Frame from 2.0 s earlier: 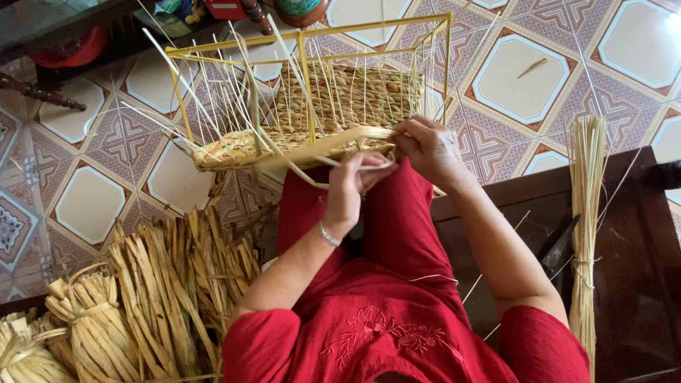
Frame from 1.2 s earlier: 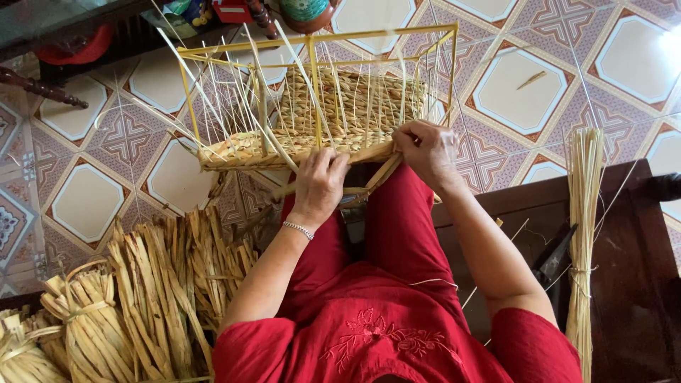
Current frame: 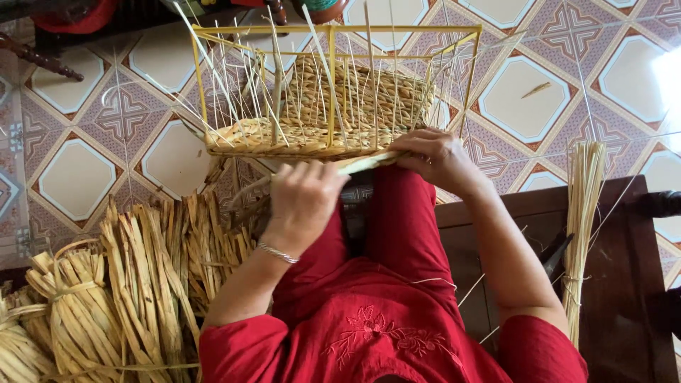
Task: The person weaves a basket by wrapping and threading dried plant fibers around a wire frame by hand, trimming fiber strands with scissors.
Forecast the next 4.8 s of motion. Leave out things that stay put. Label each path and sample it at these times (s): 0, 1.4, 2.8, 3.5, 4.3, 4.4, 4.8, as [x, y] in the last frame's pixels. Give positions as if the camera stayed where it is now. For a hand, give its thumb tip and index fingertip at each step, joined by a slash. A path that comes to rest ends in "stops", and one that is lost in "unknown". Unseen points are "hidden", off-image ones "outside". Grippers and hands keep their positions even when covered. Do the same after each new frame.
left hand: [345, 173]/[332, 170] [398, 138]/[401, 104] [340, 183]/[339, 178] [353, 180]/[354, 168] [381, 132]/[386, 110] [392, 134]/[387, 126] [386, 193]/[386, 162]
right hand: [399, 160]/[392, 145] [406, 143]/[406, 136] [397, 133]/[399, 138] [395, 131]/[397, 123] [399, 142]/[398, 137] [402, 137]/[397, 133] [387, 138]/[388, 134]

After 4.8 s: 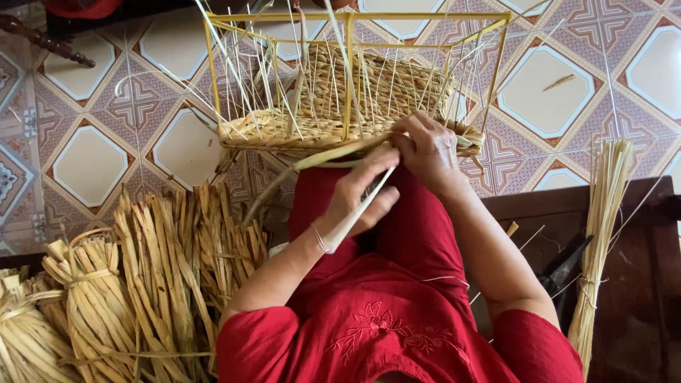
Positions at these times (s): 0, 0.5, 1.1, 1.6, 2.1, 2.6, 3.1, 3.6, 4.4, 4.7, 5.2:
left hand: [394, 192]/[394, 160] [345, 135]/[349, 126] [354, 152]/[355, 145] [387, 188]/[389, 177] [389, 125]/[385, 118] [386, 187]/[385, 158] [351, 159]/[347, 158] [360, 181]/[354, 160] [375, 128]/[377, 126] [364, 158]/[370, 161] [328, 135]/[326, 123]
right hand: [396, 135]/[396, 131] [395, 125]/[400, 124] [384, 151]/[377, 131] [392, 137]/[394, 129] [392, 141]/[393, 136] [385, 140]/[385, 135] [387, 128]/[391, 130] [390, 127]/[381, 121] [386, 135]/[385, 132] [381, 132]/[379, 129] [375, 135]/[375, 135]

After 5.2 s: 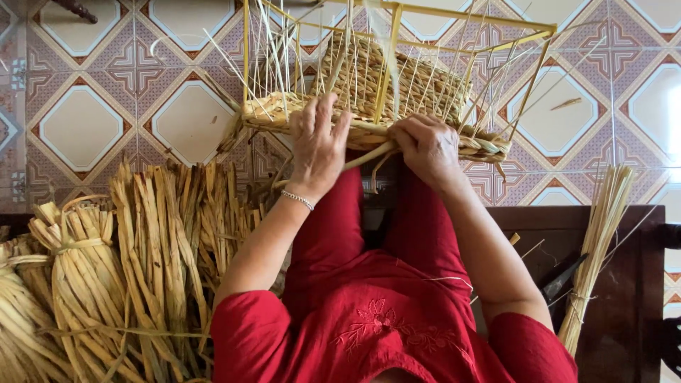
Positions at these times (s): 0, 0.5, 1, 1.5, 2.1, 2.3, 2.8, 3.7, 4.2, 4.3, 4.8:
partly woven basket on yellow wire frame: [388, 82] [385, 80] [390, 83] [395, 84] [396, 91] [396, 90] [395, 87] [396, 79] [411, 81] [409, 83] [376, 86]
left hand: [345, 124]/[347, 111] [337, 144]/[335, 136] [359, 152]/[360, 145] [378, 129]/[383, 122] [390, 113]/[379, 89] [379, 128]/[377, 124] [324, 139]/[319, 138] [310, 135]/[295, 143] [325, 142]/[309, 151] [322, 142]/[307, 150] [267, 161]/[254, 156]
right hand: [396, 129]/[396, 129] [394, 120]/[402, 116] [389, 137]/[383, 124] [398, 121]/[406, 114] [392, 139]/[391, 139] [393, 122]/[393, 116] [384, 122]/[394, 113] [513, 123]/[545, 102] [448, 123]/[447, 115] [411, 128]/[414, 120] [420, 119]/[424, 117]

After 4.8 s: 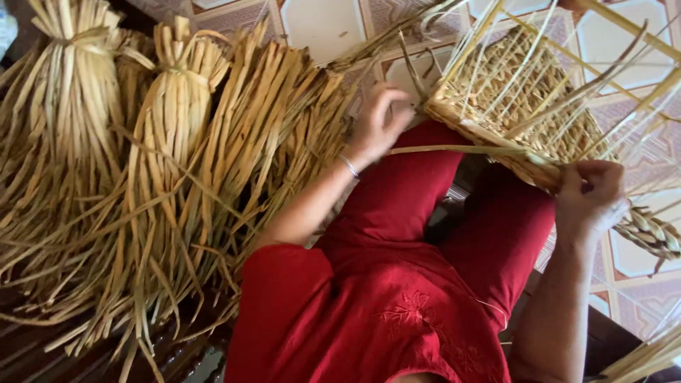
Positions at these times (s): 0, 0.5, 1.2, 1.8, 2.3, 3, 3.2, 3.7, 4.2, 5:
partly woven basket on yellow wire frame: [559, 117] [561, 114] [635, 146] [618, 152] [626, 151] [619, 154] [622, 156] [621, 152] stops
long tan dried fiber strand: hidden [249, 138] [373, 165] [393, 169] [410, 189] [390, 116] [399, 105] [397, 94] [394, 88] [400, 98]
left hand: [411, 113]/[404, 100] [295, 75]/[280, 66] [526, 183]/[531, 173] [528, 176]/[536, 177] [490, 207]/[498, 203] [483, 152]/[476, 138] [482, 159]/[476, 146] [480, 145]/[474, 132] [524, 147]/[526, 138] [563, 156]/[557, 148]
right hand: [574, 176]/[582, 178] [576, 179]/[586, 181] [600, 188]/[598, 183] [587, 184]/[594, 185] [583, 184]/[584, 177] [569, 186]/[562, 181] [569, 187]/[562, 183] [564, 186]/[564, 174] [553, 186]/[552, 180] [569, 185]/[571, 182]

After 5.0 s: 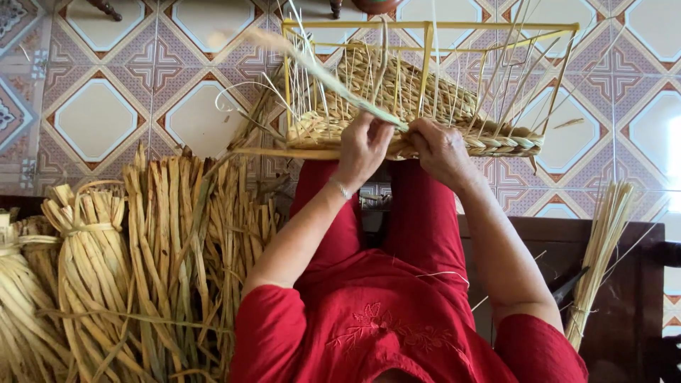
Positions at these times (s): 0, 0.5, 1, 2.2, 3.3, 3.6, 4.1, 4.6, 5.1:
long tan dried fiber strand: [245, 152] [257, 185] [264, 185] [254, 144] [266, 179] [259, 176] [256, 181] stops
left hand: [389, 120]/[386, 116] [393, 183]/[388, 160] [342, 162]/[342, 164] [382, 128]/[382, 121] [317, 154]/[323, 155] [355, 170]/[341, 158] [360, 179]/[346, 154] [352, 175]/[346, 174] [367, 158]/[366, 153]
right hand: [411, 137]/[411, 134] [398, 139]/[397, 139] [395, 132]/[405, 136] [393, 145]/[391, 138] [378, 133]/[387, 135] [382, 128]/[391, 110] [376, 133]/[371, 131] [374, 156]/[364, 135] [375, 149]/[375, 135]

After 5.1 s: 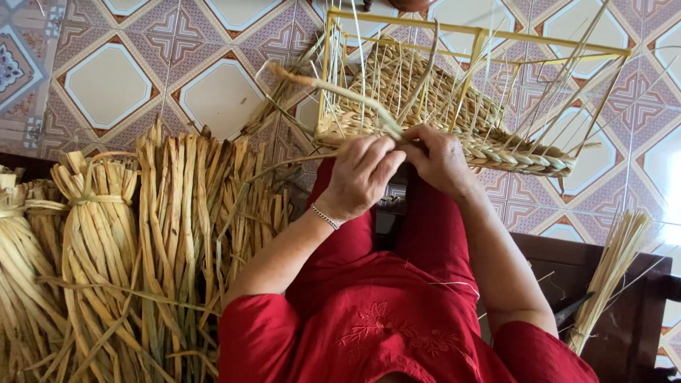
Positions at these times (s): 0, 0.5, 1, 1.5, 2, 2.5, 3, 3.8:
long tan dried fiber strand: [277, 165] [281, 166] [284, 192] [284, 194] [324, 180] [278, 195] [281, 158] [291, 99]
left hand: [400, 157]/[401, 152] [405, 127]/[396, 127] [398, 172]/[397, 155] [358, 154]/[364, 139] [333, 147]/[322, 152] [348, 171]/[339, 168] [361, 147]/[361, 141] [383, 148]/[381, 149]
right hand: [404, 148]/[406, 134] [406, 152]/[408, 139] [398, 131]/[399, 130] [386, 143]/[394, 140] [390, 127]/[404, 121] [394, 126]/[393, 129] [389, 152]/[388, 138] [396, 133]/[397, 127]

